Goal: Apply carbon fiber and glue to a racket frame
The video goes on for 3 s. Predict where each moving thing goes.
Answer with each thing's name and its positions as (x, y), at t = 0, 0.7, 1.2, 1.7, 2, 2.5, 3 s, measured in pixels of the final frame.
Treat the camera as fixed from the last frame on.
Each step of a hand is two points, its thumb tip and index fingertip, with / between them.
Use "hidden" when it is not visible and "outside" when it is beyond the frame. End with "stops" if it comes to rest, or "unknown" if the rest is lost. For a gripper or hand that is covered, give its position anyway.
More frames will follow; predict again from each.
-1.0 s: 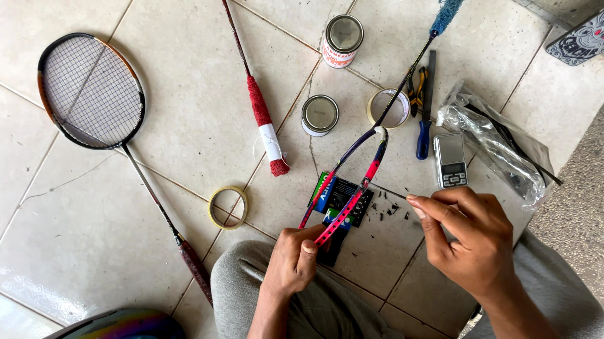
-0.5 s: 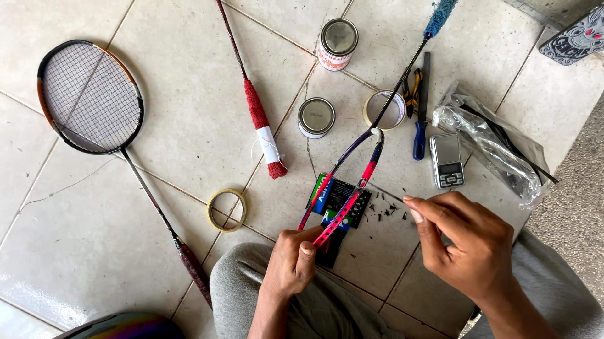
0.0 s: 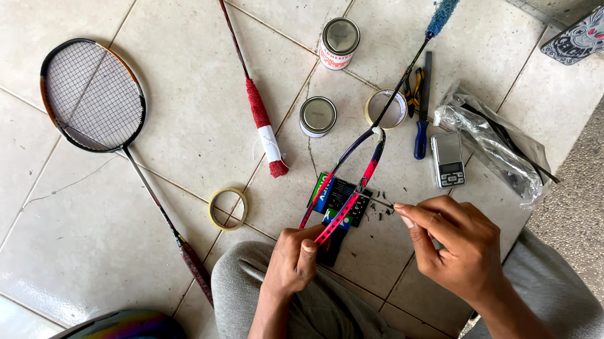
pink unstrung badminton racket: (362, 155) (360, 153) (351, 147) stops
thin dark applicator stick: (377, 201) (379, 210) (358, 212) (350, 214) (351, 213) (349, 215) (354, 215)
left hand: (310, 242)/(321, 257) (306, 239)/(317, 254) (284, 217)/(310, 238) (289, 214)/(309, 236) (286, 215)/(306, 240) stops
right hand: (411, 212)/(397, 208) (408, 221)/(401, 215) (381, 223)/(367, 220) (373, 227)/(358, 221) stops

